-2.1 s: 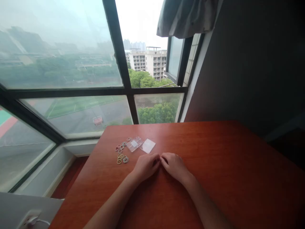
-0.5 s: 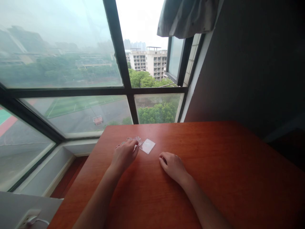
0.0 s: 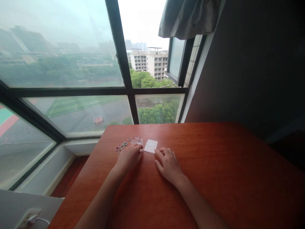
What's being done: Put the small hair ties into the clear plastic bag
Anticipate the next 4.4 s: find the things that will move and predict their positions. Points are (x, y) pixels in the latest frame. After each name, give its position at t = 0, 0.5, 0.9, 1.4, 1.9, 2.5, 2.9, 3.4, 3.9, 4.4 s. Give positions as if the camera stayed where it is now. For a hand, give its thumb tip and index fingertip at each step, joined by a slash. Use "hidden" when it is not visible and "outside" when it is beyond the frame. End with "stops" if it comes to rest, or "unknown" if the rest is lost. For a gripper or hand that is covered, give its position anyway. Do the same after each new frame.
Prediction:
clear plastic hinged box: (144, 145) (154, 145) stops
bunch of small colorful hair ties: (121, 148) (121, 148) (124, 156) (126, 157) (144, 166) (153, 167) (153, 167) (158, 165) (157, 166) (156, 167)
small pale hair tie: (130, 139) (130, 139) (130, 139) (133, 145) (134, 147) (135, 147) (141, 155) (158, 156) (157, 160) (157, 160)
left hand: (141, 151)/(142, 152) (152, 154)/(155, 150) (129, 141)/(129, 138) (132, 147)/(134, 146) (149, 164)/(151, 164) (133, 149)/(136, 147) (140, 161)/(143, 159) (153, 172)/(158, 165) (150, 171)/(152, 171) (150, 160)/(153, 156)
right hand: (157, 161)/(154, 151) (164, 156)/(162, 150) (165, 155)/(164, 147) (165, 155)/(164, 146) (166, 154)/(164, 146) (168, 154)/(165, 146) (168, 154)/(164, 146) (169, 153)/(165, 148) (164, 160)/(161, 161) (162, 159)/(157, 155)

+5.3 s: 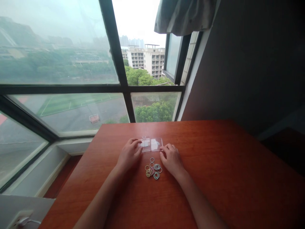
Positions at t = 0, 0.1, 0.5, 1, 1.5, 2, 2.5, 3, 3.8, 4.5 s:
left hand: (142, 147)/(143, 144) (143, 149)/(144, 147) (146, 152)/(146, 148) (145, 154)/(146, 150) (145, 154)/(146, 149) (148, 172)/(148, 171) (147, 173)/(149, 174) (147, 167)/(148, 169) (153, 161)/(154, 161) (142, 147)/(143, 148)
right hand: (162, 152)/(160, 151) (164, 150)/(162, 151) (167, 151)/(166, 149) (168, 153)/(166, 149) (167, 152)/(166, 150) (160, 179)/(156, 169) (161, 162)/(159, 162) (161, 166)/(161, 166) (159, 160)/(159, 161) (153, 164)/(152, 164)

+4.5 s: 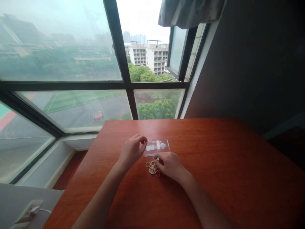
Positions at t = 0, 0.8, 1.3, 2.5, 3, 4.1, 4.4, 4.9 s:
left hand: (145, 143)/(146, 144) (144, 145)/(145, 146) (144, 146)/(145, 147) (151, 151)/(152, 152) (143, 144)/(144, 144) (145, 145)/(146, 146) (145, 145)/(146, 146) (150, 150)/(152, 150)
right hand: (156, 161)/(155, 161) (160, 162)/(158, 163) (154, 162)/(155, 163) (160, 153)/(159, 154) (161, 157)/(160, 157) (157, 171)/(155, 172) (157, 171)/(156, 172) (160, 157)/(160, 157)

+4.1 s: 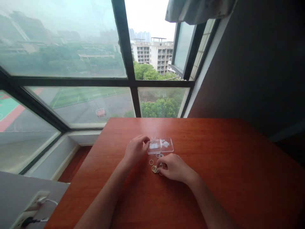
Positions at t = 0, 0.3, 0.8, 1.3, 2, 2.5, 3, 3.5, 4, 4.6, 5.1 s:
left hand: (149, 143)/(149, 144) (149, 142)/(149, 144) (153, 147)/(155, 148) (155, 148)/(157, 150) (159, 152)/(160, 154) (148, 141)/(148, 142) stops
right hand: (161, 169)/(158, 169) (160, 169)/(158, 170) (164, 155)/(163, 155) (164, 157)/(163, 157) (164, 151)/(163, 152) (163, 153)/(162, 154) (160, 161)/(159, 161) (161, 169)/(158, 169) (161, 168)/(158, 170) (160, 164)/(158, 164) (160, 164)/(160, 166)

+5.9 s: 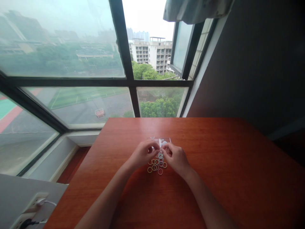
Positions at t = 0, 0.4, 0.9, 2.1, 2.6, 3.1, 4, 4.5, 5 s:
left hand: (158, 151)/(159, 153) (148, 141)/(148, 142) (147, 141)/(148, 141) (149, 143)/(151, 143) (150, 144)/(152, 143) (150, 144)/(153, 143) (159, 152)/(160, 154) (147, 140)/(146, 142) (145, 140)/(146, 139)
right hand: (163, 150)/(163, 151) (164, 151)/(164, 152) (163, 162)/(161, 159) (165, 158)/(165, 159) (166, 155)/(165, 155) (166, 155)/(166, 157) (164, 151)/(163, 151) stops

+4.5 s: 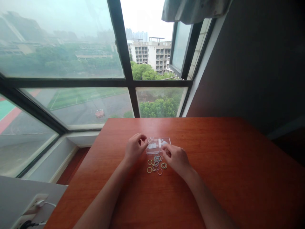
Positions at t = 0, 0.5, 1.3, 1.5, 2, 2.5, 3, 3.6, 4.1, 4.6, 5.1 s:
left hand: (147, 141)/(146, 142) (145, 140)/(146, 139) (146, 141)/(148, 141) (147, 141)/(149, 141) (146, 141)/(148, 141) (147, 141)/(149, 141) (147, 142)/(150, 142) (148, 142)/(150, 142) (150, 142)/(151, 143) (158, 152)/(160, 154) (151, 142)/(151, 142)
right hand: (164, 151)/(163, 151) (165, 151)/(163, 151) (164, 163)/(162, 165) (165, 163)/(162, 164) (166, 161)/(164, 162) (161, 160)/(160, 158) (162, 160)/(161, 161) (163, 161)/(161, 161) (163, 158)/(162, 158) (163, 152)/(163, 152) (163, 154)/(161, 155)

